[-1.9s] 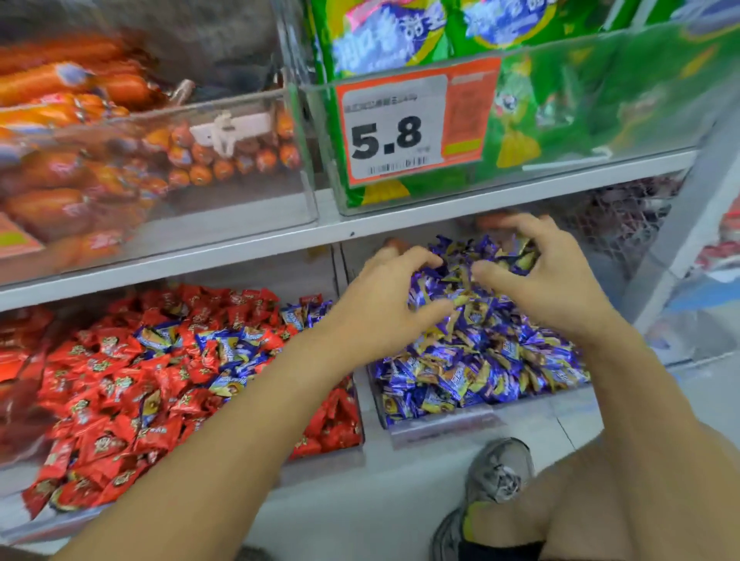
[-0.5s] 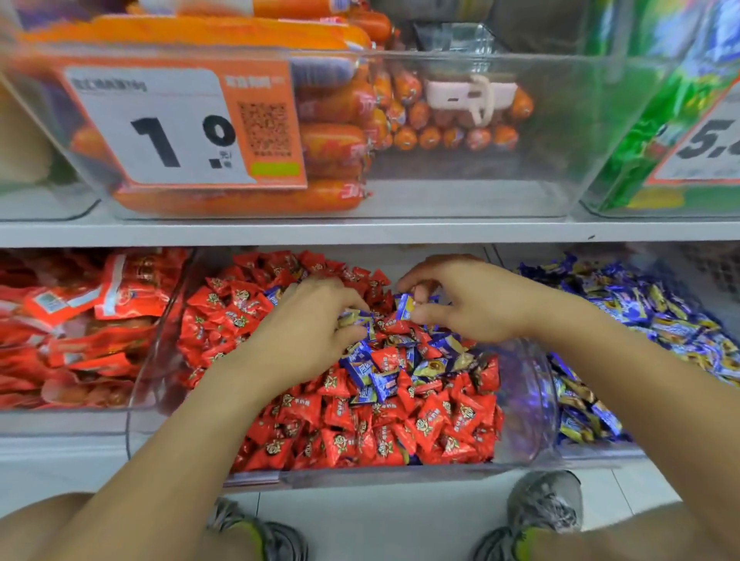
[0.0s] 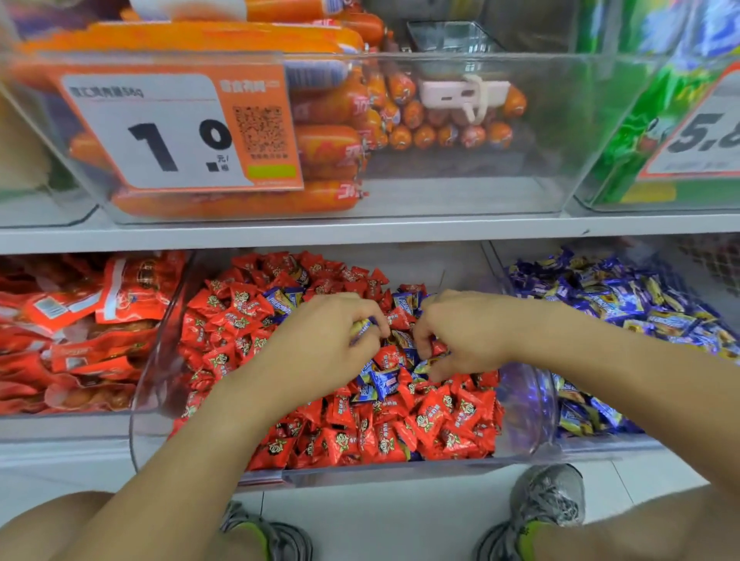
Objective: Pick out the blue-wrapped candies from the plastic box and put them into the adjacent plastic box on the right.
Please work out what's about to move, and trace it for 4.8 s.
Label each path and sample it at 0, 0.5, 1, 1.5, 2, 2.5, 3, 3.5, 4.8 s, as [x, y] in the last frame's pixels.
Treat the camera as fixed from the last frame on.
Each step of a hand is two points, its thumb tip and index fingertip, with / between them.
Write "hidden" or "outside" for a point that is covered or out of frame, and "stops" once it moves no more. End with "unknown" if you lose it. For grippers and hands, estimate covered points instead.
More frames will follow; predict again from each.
bunch of blue-wrapped candies: [361, 331] [348, 363] [329, 319] [544, 312] hidden hidden hidden hidden hidden
bunch of blue-wrapped candies: [425, 365] [415, 325] [416, 300] [623, 311] hidden hidden hidden hidden hidden
bunch of blue-wrapped candies: hidden hidden hidden hidden hidden hidden [304, 312] [296, 302] [239, 262]
bunch of blue-wrapped candies: hidden hidden hidden hidden hidden hidden [363, 328] [375, 313] [324, 288]
left hand: [378, 327]/[391, 336] [373, 380]/[372, 352] [348, 317]/[362, 309] [588, 316]/[571, 304] [518, 323]/[525, 298] [352, 367]/[342, 335] [336, 310]/[330, 303] [301, 317]/[303, 276] [261, 259]/[257, 249]
right hand: [426, 377]/[423, 356] [412, 333]/[392, 308] [409, 305]/[408, 300] [582, 306]/[583, 297] [665, 299]/[660, 258] [395, 337]/[378, 312] [353, 340]/[355, 326] [369, 326]/[376, 316] [301, 306]/[315, 291]

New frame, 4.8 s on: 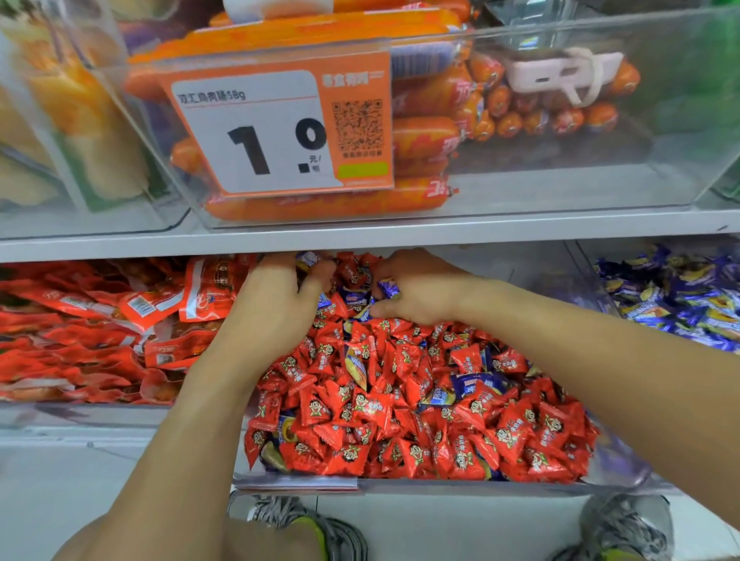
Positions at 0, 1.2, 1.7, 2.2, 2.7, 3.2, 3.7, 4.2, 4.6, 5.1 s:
bunch of blue-wrapped candies: [309, 264] [411, 292] outside hidden hidden hidden hidden hidden hidden hidden
bunch of blue-wrapped candies: [387, 289] [495, 315] outside hidden hidden hidden hidden hidden hidden hidden
bunch of blue-wrapped candies: hidden hidden hidden hidden hidden [474, 359] [449, 322] [414, 301] [412, 300] [394, 306]
bunch of blue-wrapped candies: hidden hidden hidden hidden [537, 362] [520, 313] [512, 320] [469, 330] [471, 297] [453, 338]
left hand: [329, 260]/[325, 250] [423, 268]/[434, 278] outside [542, 433]/[535, 389] [474, 394]/[456, 370] [487, 374]/[491, 338] [462, 327]/[475, 320] [412, 297]/[429, 278] [424, 303]/[430, 283] [424, 281]/[433, 275]
right hand: [366, 307]/[377, 292] [466, 320]/[496, 338] outside [705, 355]/[681, 331] [543, 371]/[526, 350] [532, 312]/[497, 308] [506, 324]/[487, 329] [458, 361]/[483, 341] [453, 310]/[465, 306] [446, 349]/[435, 333]

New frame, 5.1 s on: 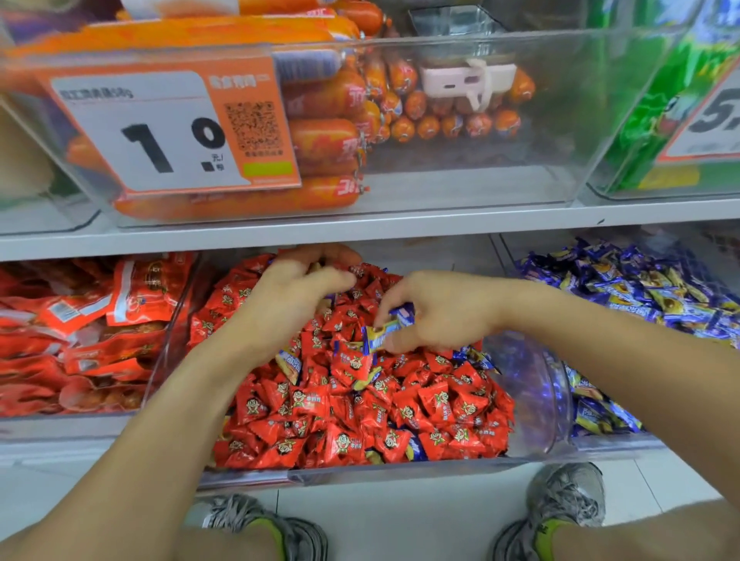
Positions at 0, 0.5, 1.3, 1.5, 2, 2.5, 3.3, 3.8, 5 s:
bunch of blue-wrapped candies: [327, 301] [304, 304] [268, 309] [264, 318] [267, 298] [539, 315] hidden hidden hidden
bunch of blue-wrapped candies: [388, 330] [384, 349] [384, 278] [322, 256] [343, 250] [613, 321] hidden hidden hidden
left hand: [356, 276]/[364, 270] [348, 365]/[349, 349] [272, 293]/[288, 299] [297, 307]/[279, 322] [306, 283]/[295, 294] [552, 315]/[529, 335] [500, 382]/[501, 352] [464, 396]/[458, 359] [324, 393]/[310, 347]
right hand: [381, 341]/[372, 327] [372, 376]/[369, 340] [369, 283]/[369, 297] [302, 267]/[309, 260] [319, 250]/[329, 261] [567, 324]/[597, 367] [661, 332]/[612, 298] [577, 319]/[545, 278] unknown

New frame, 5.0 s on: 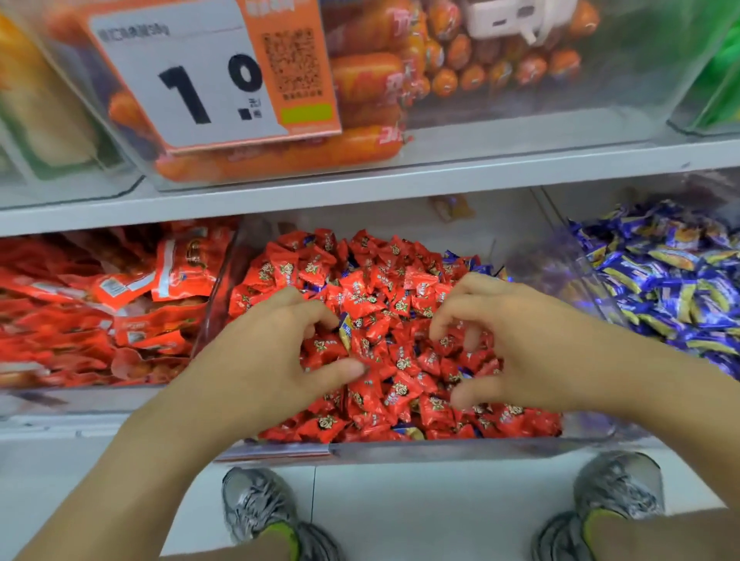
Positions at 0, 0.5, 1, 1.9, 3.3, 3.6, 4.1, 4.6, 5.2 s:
bunch of blue-wrapped candies: [346, 332] [354, 308] [347, 336] [406, 377] [309, 289] [320, 281] hidden hidden [361, 306]
bunch of blue-wrapped candies: hidden [466, 341] [442, 379] [478, 337] [373, 288] [400, 267] [381, 281] [363, 293] [410, 266]
left hand: [364, 367]/[347, 322] [361, 323]/[341, 324] [373, 298]/[371, 315] [439, 405]/[421, 363] [296, 275]/[318, 283] [337, 276]/[309, 294] [345, 300]/[331, 269] [298, 292]/[314, 269] [372, 317]/[364, 278]

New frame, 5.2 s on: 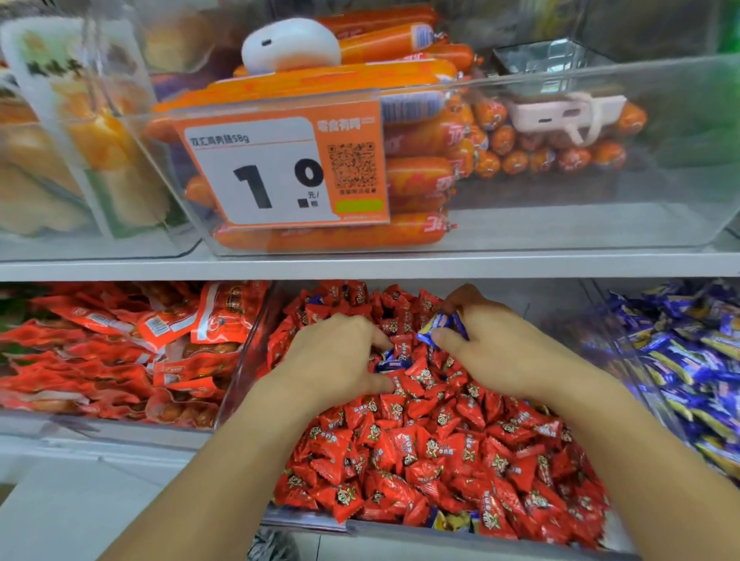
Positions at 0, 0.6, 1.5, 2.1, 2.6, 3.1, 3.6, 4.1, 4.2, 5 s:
bunch of blue-wrapped candies: [388, 363] [395, 366] [577, 354] hidden hidden hidden hidden hidden hidden hidden
bunch of blue-wrapped candies: [442, 330] [450, 338] [675, 361] hidden hidden hidden hidden hidden hidden hidden
bunch of blue-wrapped candies: hidden hidden hidden hidden hidden hidden hidden [412, 397] [416, 399] [398, 349]
bunch of blue-wrapped candies: hidden hidden hidden hidden hidden hidden hidden [472, 383] [470, 381] [485, 404]
left hand: [399, 378]/[393, 334] [403, 381]/[410, 355] [600, 357]/[575, 364] [658, 322]/[678, 304] [484, 405]/[466, 363] [462, 407]/[447, 346] [431, 433]/[407, 297] [412, 422]/[414, 377] [411, 417]/[411, 384] [395, 349]/[407, 333]
right hand: [432, 324]/[450, 324] [444, 335]/[440, 331] [609, 329]/[606, 356] outside [476, 364]/[470, 308] [481, 414]/[449, 366] [401, 417]/[384, 329] [466, 411]/[433, 342] [474, 402]/[446, 329] [483, 411]/[468, 357]

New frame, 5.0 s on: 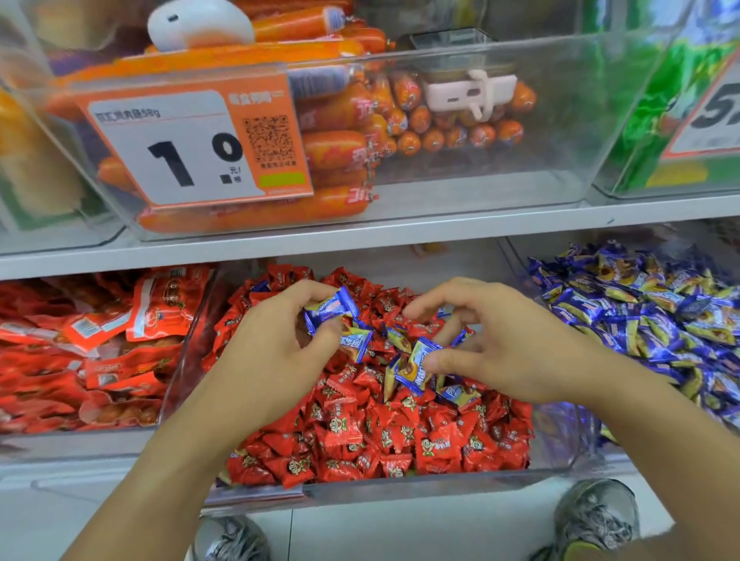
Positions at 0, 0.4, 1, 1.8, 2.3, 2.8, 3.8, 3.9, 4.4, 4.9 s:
bunch of blue-wrapped candies: [340, 322] [355, 341] [374, 347] [363, 317] [391, 311] [524, 295] hidden hidden hidden hidden
bunch of blue-wrapped candies: [421, 361] [427, 336] [459, 337] [469, 357] [479, 320] [605, 281] hidden hidden hidden hidden
bunch of blue-wrapped candies: hidden hidden hidden hidden hidden hidden [423, 372] [410, 365] [394, 332] [367, 308]
bunch of blue-wrapped candies: hidden hidden hidden hidden hidden hidden [474, 342] [464, 340] [453, 338] hidden
left hand: [338, 321]/[347, 305] [348, 339]/[373, 324] [403, 331]/[380, 345] [391, 309]/[373, 320] [395, 294]/[395, 305] [534, 242]/[531, 293] [447, 391]/[448, 369] [433, 389]/[437, 363] [403, 345]/[401, 322] [369, 305]/[378, 288]
right hand: [420, 367]/[403, 320] [433, 330]/[423, 321] [431, 354]/[431, 317] [455, 368]/[448, 362] [450, 317]/[441, 254] [590, 259]/[591, 265] [465, 348]/[443, 323] [474, 342]/[448, 322] [458, 337]/[441, 342] [415, 333]/[440, 348]

